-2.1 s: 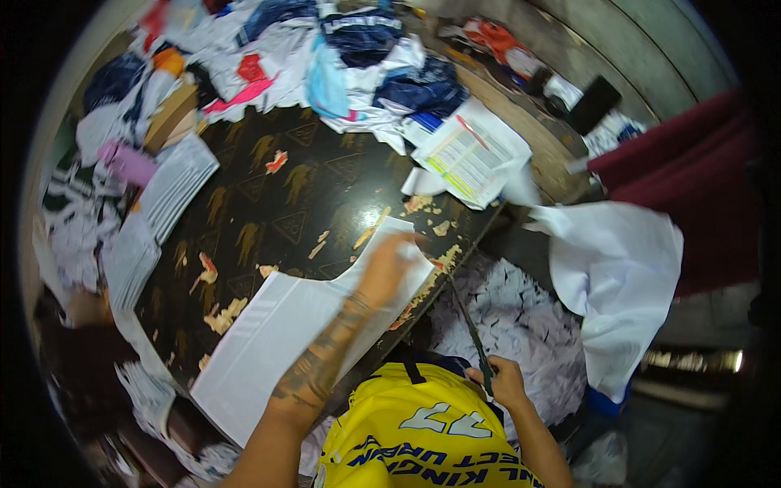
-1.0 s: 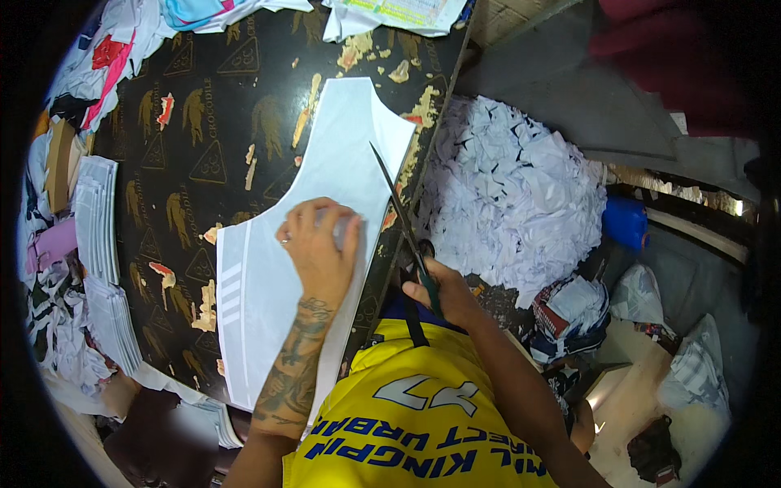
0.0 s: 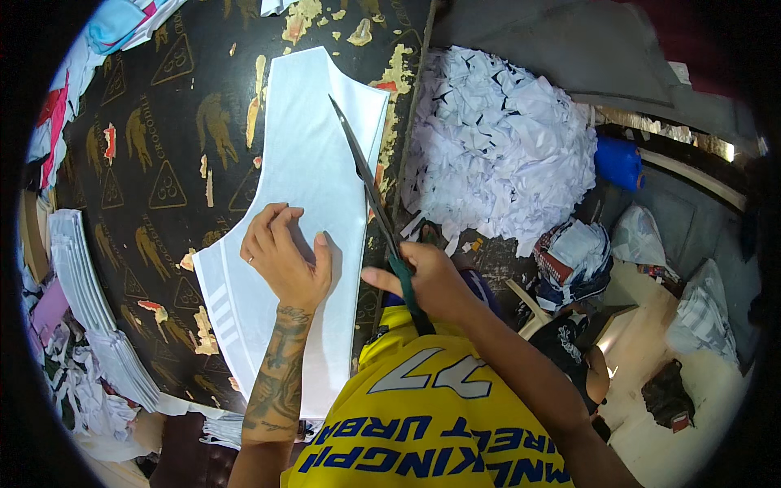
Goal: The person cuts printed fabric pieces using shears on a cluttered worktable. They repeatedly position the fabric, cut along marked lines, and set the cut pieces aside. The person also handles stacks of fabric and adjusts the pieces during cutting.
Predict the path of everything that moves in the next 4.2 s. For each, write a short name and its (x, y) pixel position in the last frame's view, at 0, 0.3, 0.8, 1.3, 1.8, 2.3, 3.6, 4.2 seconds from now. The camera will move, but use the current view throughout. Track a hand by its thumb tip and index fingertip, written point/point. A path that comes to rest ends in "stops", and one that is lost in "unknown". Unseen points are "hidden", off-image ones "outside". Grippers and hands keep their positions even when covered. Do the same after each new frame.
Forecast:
green-handled shears: (384, 226) (372, 210) (363, 172) outside outside (328, 78) (463, 46) (422, 102)
white jersey panels with stripes: (299, 238) (298, 236) (293, 243) (274, 282) (281, 293) hidden (269, 349) (272, 321)
left hand: (322, 231)/(296, 212) (324, 233)/(298, 214) (316, 236)/(302, 217) (384, 110)/(358, 95) (504, 98)/(477, 66) unknown
right hand: (367, 278)/(400, 282) (352, 263)/(387, 270) (337, 219)/(382, 235) (457, 37)/(508, 45) outside (395, 100)/(425, 85) (511, 55)/(502, 40) (483, 113)/(481, 81)

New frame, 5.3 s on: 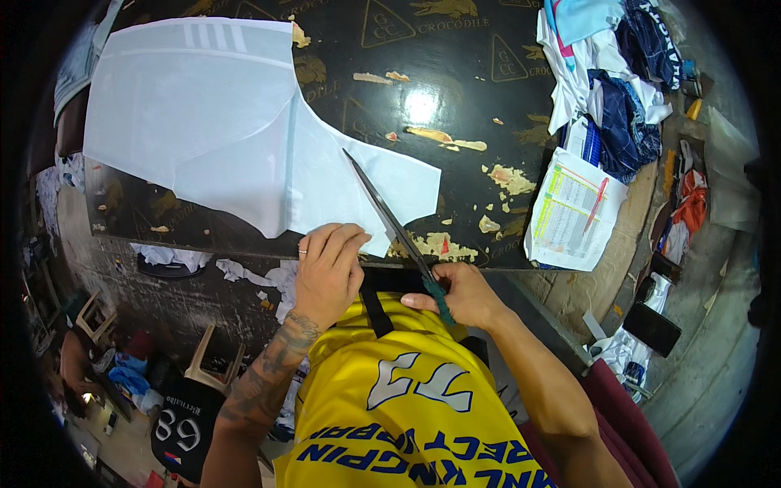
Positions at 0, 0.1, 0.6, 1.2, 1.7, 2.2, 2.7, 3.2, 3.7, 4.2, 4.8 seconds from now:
green-handled shears: (409, 246) (402, 240) (397, 217) (477, 206) (463, 194) (383, 226) (329, 170) (318, 161) (284, 124) (276, 109) (343, 93)
white jersey panels with stripes: (238, 134) (240, 132) (220, 127) (220, 132) (212, 135) (196, 108) (181, 102) (189, 105) (184, 104) (195, 104) (194, 108)
left hand: (351, 260)/(365, 237) (352, 260)/(366, 238) (357, 256)/(368, 232) (395, 242)/(399, 195) (379, 219)/(384, 182) (271, 166)/(264, 160) (318, 172)/(322, 159) (279, 178)/(288, 158) (276, 185)/(289, 161) (273, 192)/(288, 166) (279, 171)/(287, 151)
right hand: (402, 301)/(442, 302) (400, 297)/(437, 297) (404, 276)/(436, 276) (492, 242)/(509, 226) (477, 218)/(498, 219) (407, 282)/(424, 262) (348, 239)/(387, 244) (331, 244)/(363, 248) (288, 218)/(319, 226) (272, 199)/(308, 214) (347, 185)/(373, 213)

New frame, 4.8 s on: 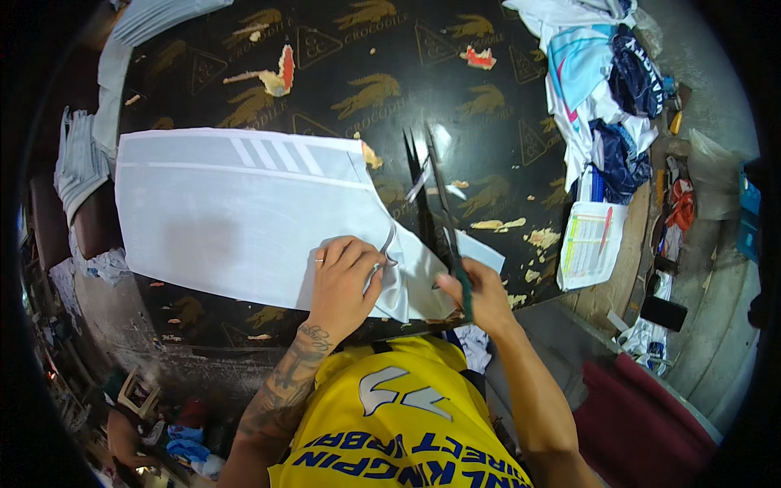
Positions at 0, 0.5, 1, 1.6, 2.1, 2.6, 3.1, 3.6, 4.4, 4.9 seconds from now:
green-handled shears: (448, 232) (601, 245) (594, 250) stops
white jersey panels with stripes: (262, 222) (274, 225) (267, 226) (271, 232) (289, 239) (299, 306) (204, 254) (254, 235) (203, 259) (235, 236)
angular white fabric piece: (483, 254) (483, 254) (469, 256) (532, 252) (449, 324) (492, 321) (298, 279) (245, 251) hidden hidden
thin white fabric trimming: (383, 250) (547, 349) hidden hidden hidden hidden hidden hidden hidden hidden
left hand: (372, 274)/(375, 256) (524, 327)/(529, 306) (334, 268)/(309, 260) (331, 277)/(300, 270) (350, 285)/(334, 283) (511, 339)/(500, 278) (280, 304)/(286, 297) (333, 300)/(310, 291) (177, 282)/(174, 278) (303, 334)/(287, 326)
right hand: (433, 277)/(453, 291) (585, 265)/(592, 268) (485, 252)/(485, 229) (549, 233)/(552, 232) (474, 335)/(472, 328) (502, 325)/(506, 319) (277, 240)/(272, 216) (407, 199)/(409, 175) (119, 205)/(142, 175) (357, 194)/(370, 198)

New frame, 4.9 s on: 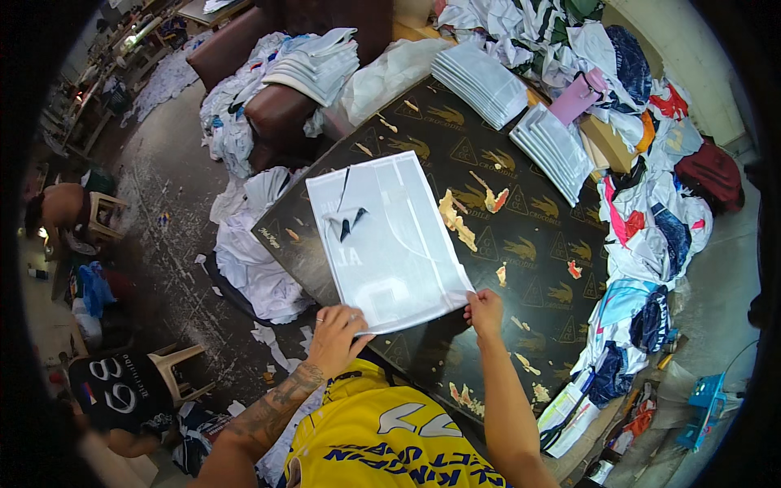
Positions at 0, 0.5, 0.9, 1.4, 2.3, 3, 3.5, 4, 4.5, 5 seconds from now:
white jersey panels with stripes: (388, 244) (392, 255) (376, 259) (382, 234) (556, 143) stops
crumpled navy and white fabric: (668, 234) (668, 234) (668, 234) (668, 234) (668, 234) (664, 235) (510, 280) (648, 289) (667, 265) (667, 265)
navy Phantom print fabric sheet: (616, 112) (616, 112) (616, 112) (616, 112) (616, 112) (616, 112) (616, 112) (616, 112) (622, 109) (721, 166)
left hand: (370, 336)/(365, 321) (374, 356)/(369, 339) (310, 255)/(307, 256) (340, 224)/(332, 218) (446, 137)/(445, 127) (492, 250)/(501, 217) (494, 276)/(507, 242) (492, 238)/(496, 215) (476, 228)/(469, 192) (485, 224)/(478, 189)
right hand: (465, 292)/(469, 300) (467, 300)/(473, 302) (448, 236)/(450, 241) (439, 232)/(447, 225) (526, 161)/(536, 162) (655, 258)/(660, 269) (513, 332)/(512, 331) (679, 305)/(687, 302) (598, 107)/(601, 118) unknown

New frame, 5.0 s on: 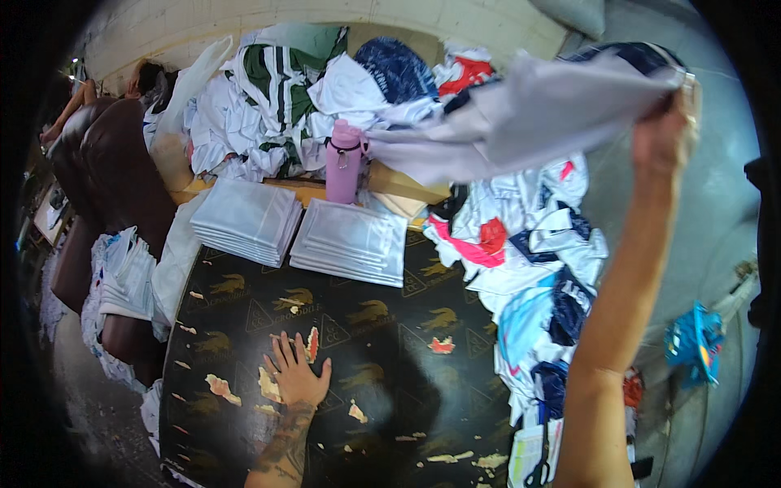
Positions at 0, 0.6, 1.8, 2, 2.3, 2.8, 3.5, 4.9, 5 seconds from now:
green-handled shears: (543, 454) (543, 454) (543, 454) (543, 454) (543, 454) (547, 443) outside (345, 477) (338, 468)
navy Phantom print fabric sheet: (549, 112) outside (297, 454) (296, 443) (334, 387) (343, 378) (358, 400) (353, 387) (348, 378)
left hand: (324, 363)/(296, 337) (338, 471)/(433, 424) (189, 437)/(165, 416) (218, 371)/(191, 342) (250, 323)/(229, 289) (195, 396)/(169, 378) outside outside outside
right hand: (684, 77)/(673, 68) outside/(651, 480) outside (385, 483)/(405, 454) (416, 438)/(436, 404) (521, 460)/(547, 447) outside outside outside

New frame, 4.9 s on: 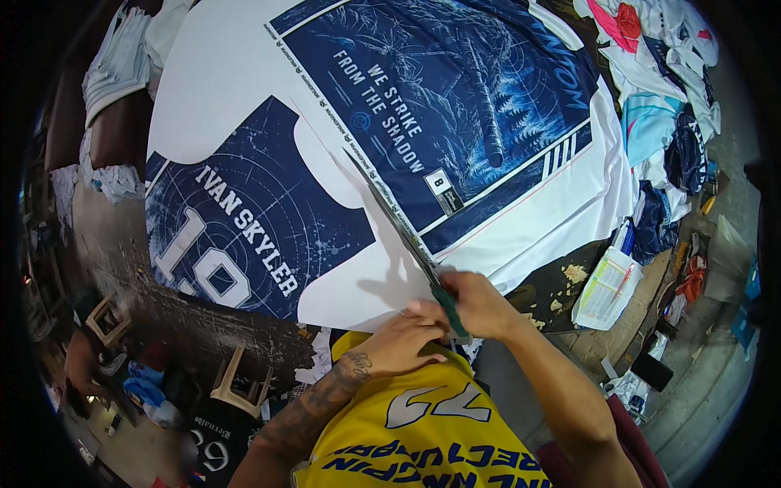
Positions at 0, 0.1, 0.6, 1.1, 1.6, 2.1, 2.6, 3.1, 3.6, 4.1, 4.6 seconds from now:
green-handled shears: (419, 256) (413, 239) (364, 165) (283, 62) (406, 139) (606, 291) (612, 292) stops
navy Phantom print fabric sheet: (445, 110) (441, 96) (441, 97) (412, 55) (451, 70) (506, 182) (590, 53) (609, 9) stops
number 19 print fabric panel: hidden hidden hidden hidden (261, 235) (322, 274) (295, 270) (252, 309) (406, 230) (376, 189) (404, 147)
left hand: (441, 361)/(437, 344) (444, 360)/(443, 340) (451, 339)/(448, 340) (348, 207)/(345, 212) (298, 233)/(291, 202) (418, 279)/(426, 267) (298, 291)/(283, 273) (93, 194)/(63, 145) (280, 209)/(250, 170) (269, 63)/(252, 26) (165, 155)/(138, 152)
right hand: (411, 311)/(445, 303) (401, 288)/(436, 290) (352, 228)/(397, 230) (267, 106)/(323, 127) (394, 195)/(428, 205) (579, 298)/(594, 296) (667, 171)/(702, 157) (422, 324)/(419, 309) (498, 287)/(522, 265) (502, 158)/(531, 130) (517, 292)/(520, 295)

